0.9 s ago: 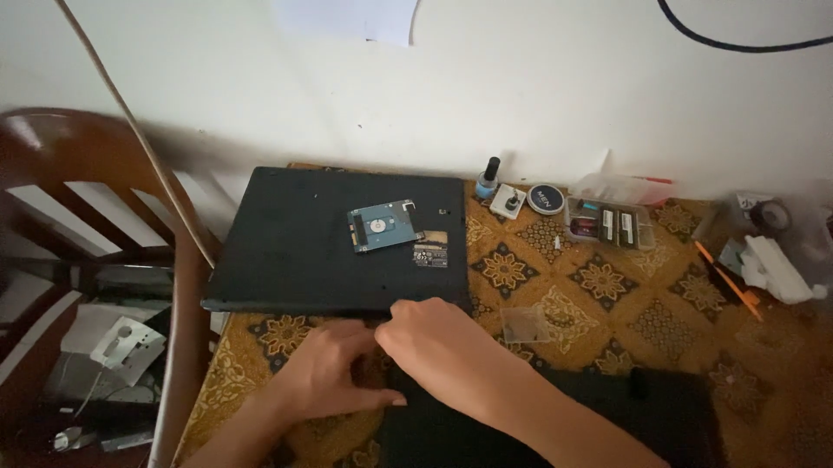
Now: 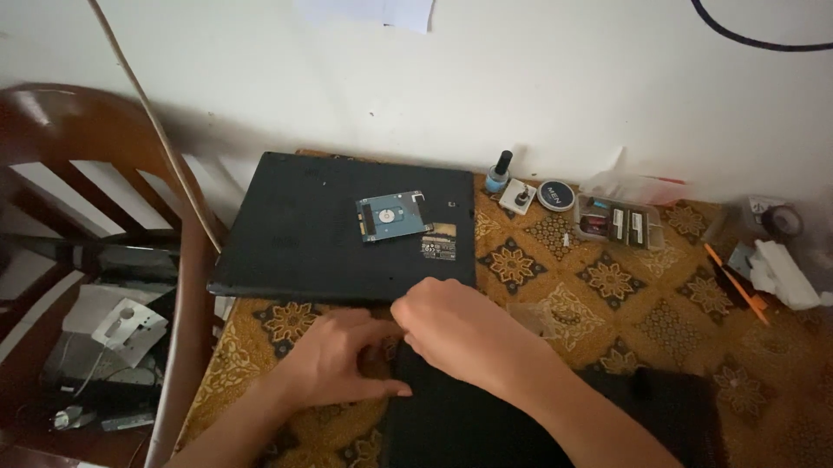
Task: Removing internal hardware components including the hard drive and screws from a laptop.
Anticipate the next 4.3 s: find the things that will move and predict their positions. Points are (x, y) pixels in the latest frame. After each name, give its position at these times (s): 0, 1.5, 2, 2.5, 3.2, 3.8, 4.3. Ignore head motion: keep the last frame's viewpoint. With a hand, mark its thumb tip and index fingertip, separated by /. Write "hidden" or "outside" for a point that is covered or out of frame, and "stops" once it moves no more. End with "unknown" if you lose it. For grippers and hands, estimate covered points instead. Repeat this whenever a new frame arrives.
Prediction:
small green screwdriver: hidden (668, 377) (682, 373) (687, 374) (681, 370) stops
left hand: (407, 394)/(411, 340) (408, 346)/(404, 354) (410, 344)/(407, 351) (410, 343)/(398, 356) (402, 357)/(409, 346) (412, 345)/(399, 359) (397, 356)/(392, 356)
right hand: (417, 332)/(437, 343) (651, 383)/(641, 362) (659, 371)/(655, 359) (666, 371)/(661, 357) (662, 365)/(653, 358) stops

